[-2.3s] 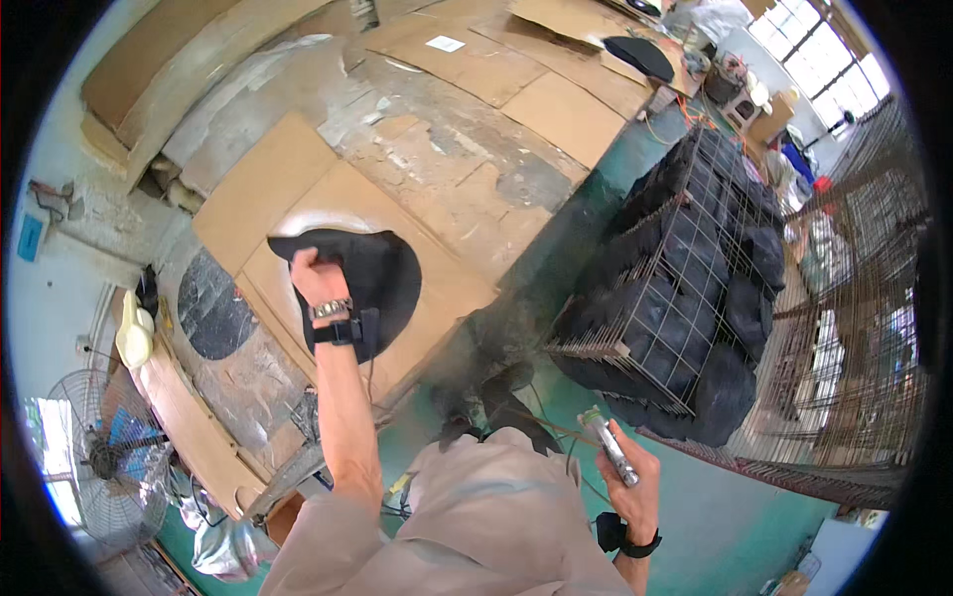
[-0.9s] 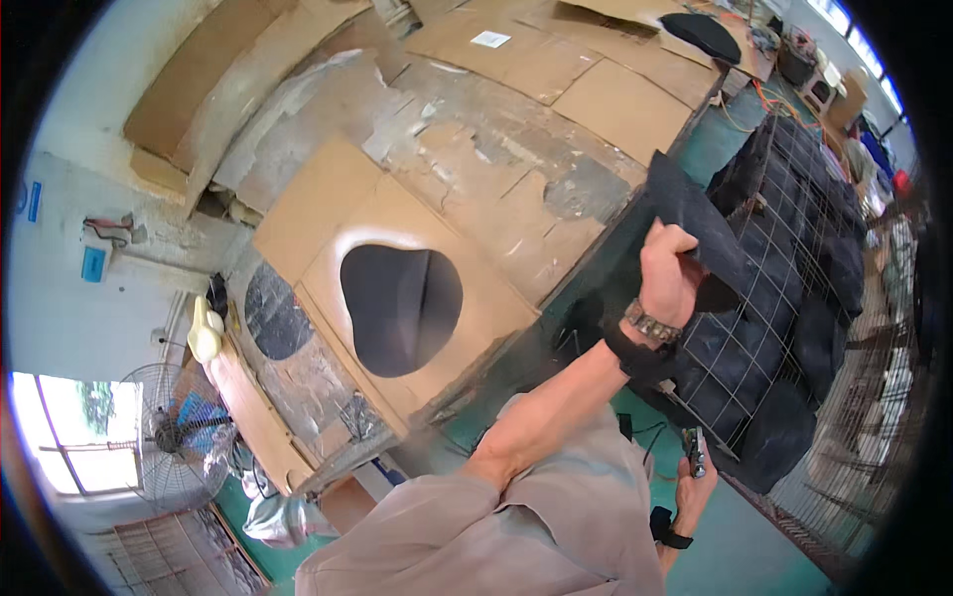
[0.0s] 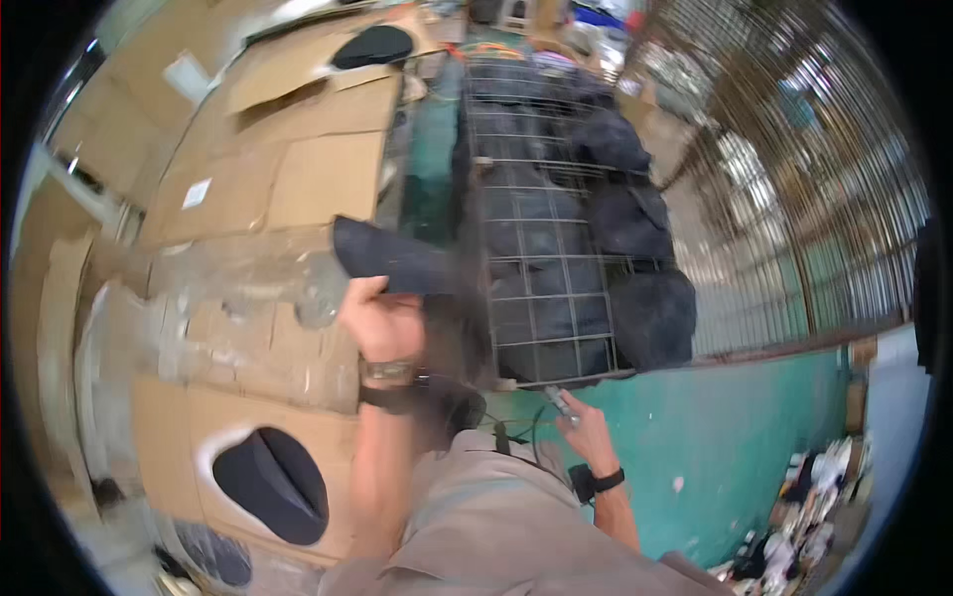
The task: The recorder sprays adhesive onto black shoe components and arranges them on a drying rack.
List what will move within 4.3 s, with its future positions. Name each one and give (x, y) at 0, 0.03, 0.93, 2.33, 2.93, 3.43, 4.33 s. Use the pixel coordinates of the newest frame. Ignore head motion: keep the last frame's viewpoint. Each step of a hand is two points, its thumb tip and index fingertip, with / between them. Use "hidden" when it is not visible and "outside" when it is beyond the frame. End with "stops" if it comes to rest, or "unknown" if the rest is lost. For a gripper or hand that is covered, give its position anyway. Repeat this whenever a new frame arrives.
black rounded fabric piece: (405, 264) (404, 255) (524, 67) (571, 43) (571, 59) (594, 74) (585, 86)
metal spray gun with hose: (563, 405) (562, 404) (545, 430) (508, 383) hidden hidden (521, 362)
left hand: (379, 279)/(384, 252) (374, 274)/(382, 244) (469, 39)/(480, 29) (565, 36)/(568, 34) (585, 39)/(588, 39) (557, 79)/(556, 81) (546, 101)/(548, 83)
right hand: (565, 422)/(567, 392) (562, 421)/(566, 392) (532, 435)/(558, 424) (499, 379)/(518, 380) (487, 355)/(517, 356) (487, 377)/(501, 373) (505, 370)/(521, 362)

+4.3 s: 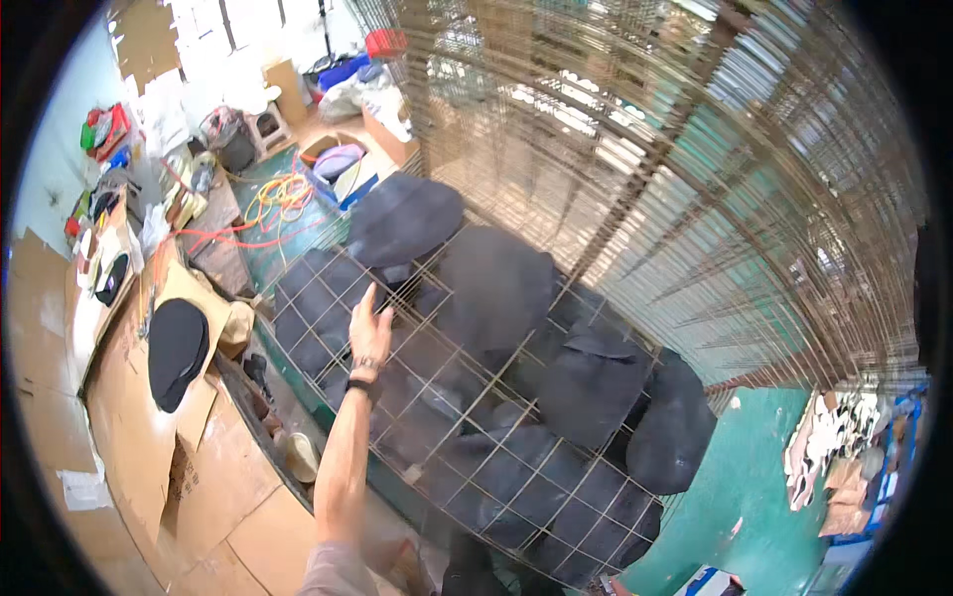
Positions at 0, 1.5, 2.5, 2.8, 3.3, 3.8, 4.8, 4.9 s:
metal spray gun with hose: (608, 586) outside outside outside outside outside outside outside
left hand: (389, 310)/(370, 282) outside outside outside outside outside outside outside
right hand: outside/(607, 583) outside outside outside (869, 341)/(898, 334) (851, 274)/(885, 289) (848, 264)/(872, 266) (847, 269)/(871, 268)

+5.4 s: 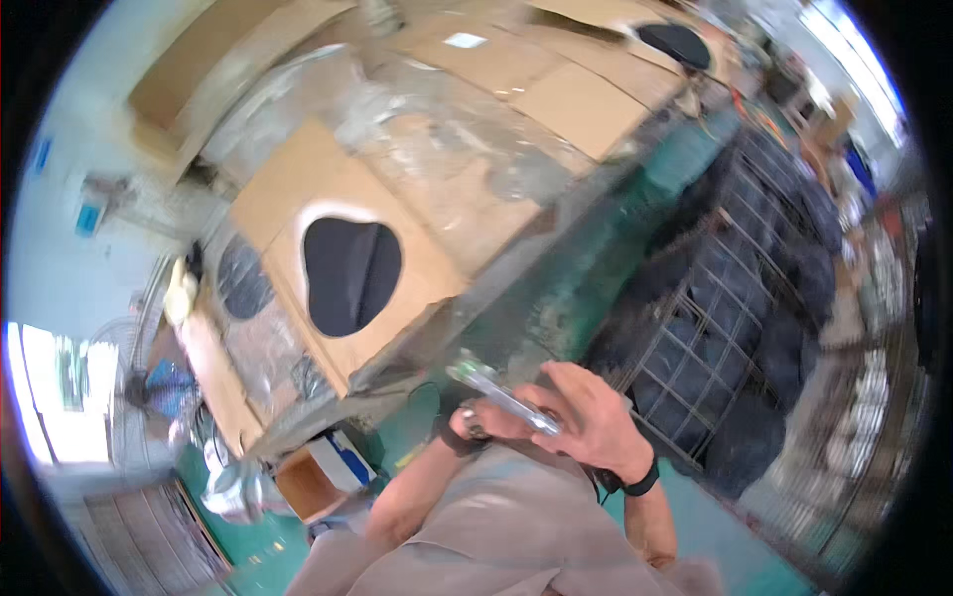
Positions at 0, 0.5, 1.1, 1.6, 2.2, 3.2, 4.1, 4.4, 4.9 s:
black rounded fabric piece: (350, 274) (350, 274) (337, 272) (318, 275) (289, 283) stops
metal spray gun with hose: (500, 395) (507, 350) (464, 370) (418, 380) (382, 370) (354, 346) (370, 343) (378, 340) (390, 369)
left hand: (532, 439)/(556, 429) (447, 395)/(466, 371) (381, 315)/(374, 298) (378, 330)/(375, 314) (390, 405)/(391, 400) (416, 420)/(417, 419) stops
right hand: (537, 435)/(554, 369) (499, 379)/(498, 348) (465, 401)/(461, 339) (424, 406)/(410, 347) (398, 397)/(365, 339) (366, 373)/(338, 321) (379, 373)/(357, 317) (388, 372)/(368, 312) (411, 396)/(370, 341)

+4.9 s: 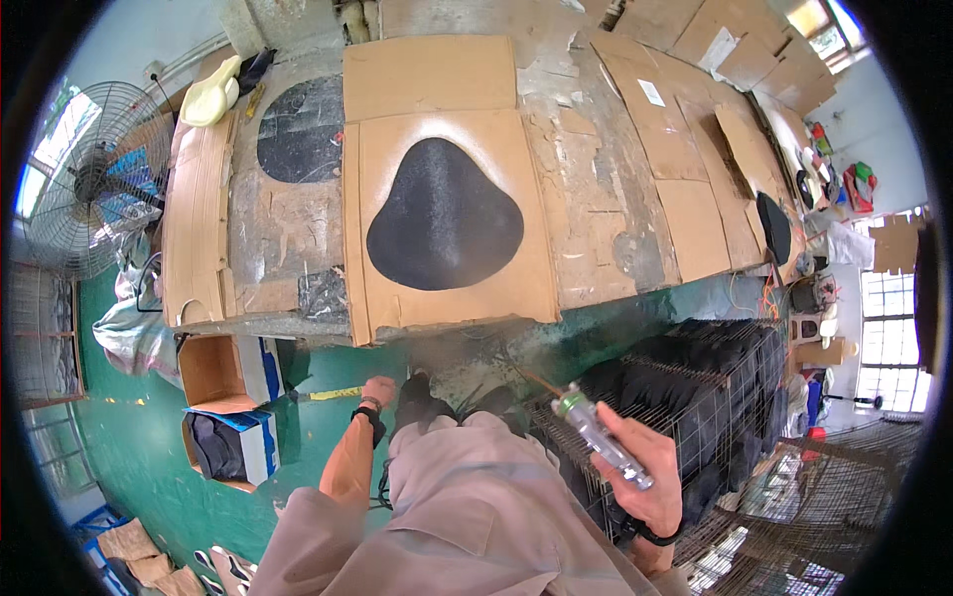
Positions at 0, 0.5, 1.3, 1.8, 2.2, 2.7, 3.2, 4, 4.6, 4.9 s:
black rounded fabric piece: (444, 219) (444, 219) (444, 219) (457, 207) (557, 213) (673, 232) (748, 364) (802, 358) (790, 363) (785, 361)
metal spray gun with hose: (600, 434) (630, 433) (617, 412) (591, 441) (621, 460) (651, 483) (671, 468) (730, 414) (727, 402) (723, 400)
left hand: (389, 384)/(392, 383) (388, 389)/(391, 385) (390, 266)/(378, 261) (382, 248)/(378, 247) (460, 147)/(466, 139) (600, 163)/(608, 159) (722, 287)/(726, 289) (808, 339)/(809, 338) (790, 333)/(791, 337) (784, 333)/(785, 333)
right hand: (597, 459)/(603, 403) (622, 454)/(635, 407) (603, 438)/(626, 383) (571, 459)/(597, 420) (604, 471)/(628, 442) (634, 490)/(667, 470) (663, 470)/(679, 464) (730, 408)/(730, 416) (727, 396)/(727, 404) (724, 395)/(723, 402)

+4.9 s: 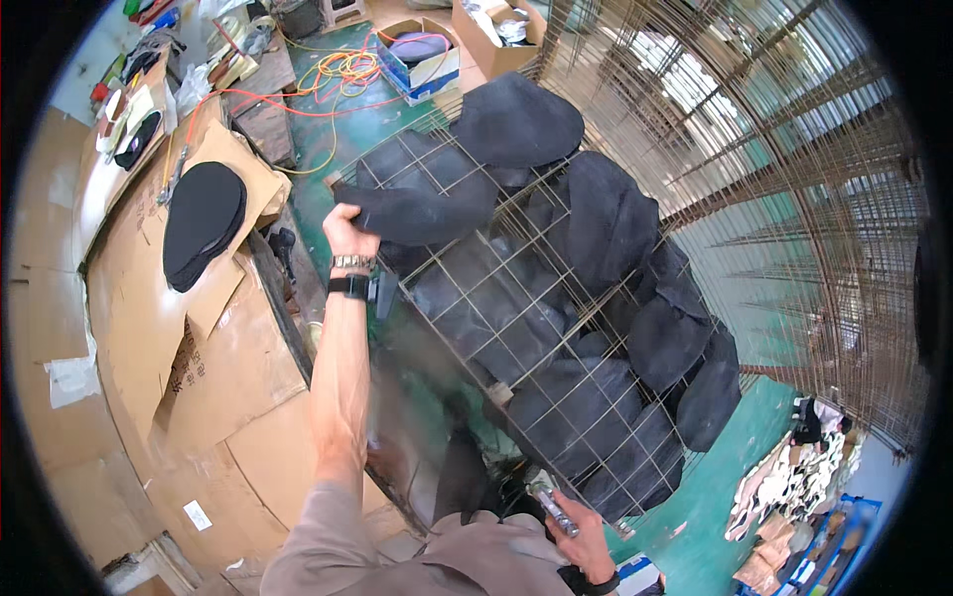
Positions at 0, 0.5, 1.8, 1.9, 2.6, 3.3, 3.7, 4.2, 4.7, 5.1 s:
black rounded fabric piece: (417, 209) (433, 117) (412, 204) (412, 204) (412, 204) (412, 204) (412, 204) hidden hidden hidden
metal spray gun with hose: (552, 504) (551, 498) hidden hidden outside outside outside outside outside outside
left hand: (354, 205)/(353, 199) (404, 87)/(393, 95) (378, 370)/(361, 358) (383, 388)/(366, 377) (420, 560)/(408, 557) (428, 557)/(420, 549) outside/(487, 587) (571, 573)/(574, 570) (566, 582)/(565, 579) (553, 591)/(551, 587)
right hand: (548, 523)/(555, 494) (549, 516)/(551, 490) (563, 536)/(558, 514) (565, 538)/(559, 517) outside outside outside outside outside outside

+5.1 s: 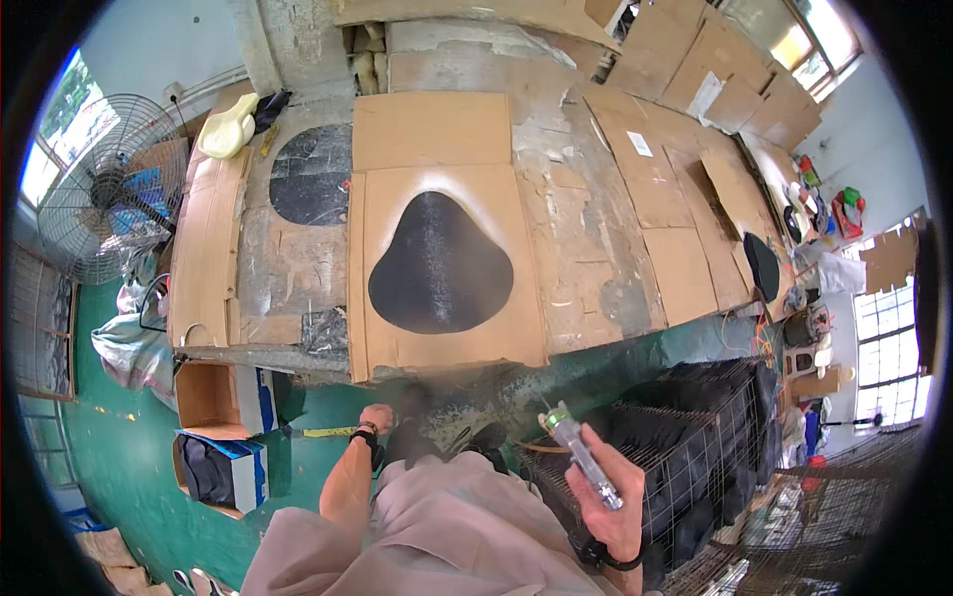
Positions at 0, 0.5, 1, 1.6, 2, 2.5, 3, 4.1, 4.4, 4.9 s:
metal spray gun with hose: (581, 453) (560, 484) (580, 426) (571, 433) (577, 451) (588, 454) (560, 477) (581, 389) (568, 277) (555, 291)
left hand: (386, 411)/(391, 411) (386, 425)/(388, 430) (389, 416)/(392, 418) (393, 417)/(394, 420) (391, 419)/(394, 422) (392, 421)/(394, 423) (397, 410)/(399, 412) (405, 291)/(402, 286) stops
right hand: (571, 476)/(586, 431) (557, 502)/(565, 459) (566, 440)/(583, 400) (557, 455)/(573, 410) (567, 474)/(581, 428) (573, 476)/(590, 432) (556, 494)/(563, 452) (568, 399)/(588, 368) (559, 304)/(580, 274) (496, 258)/(507, 255)

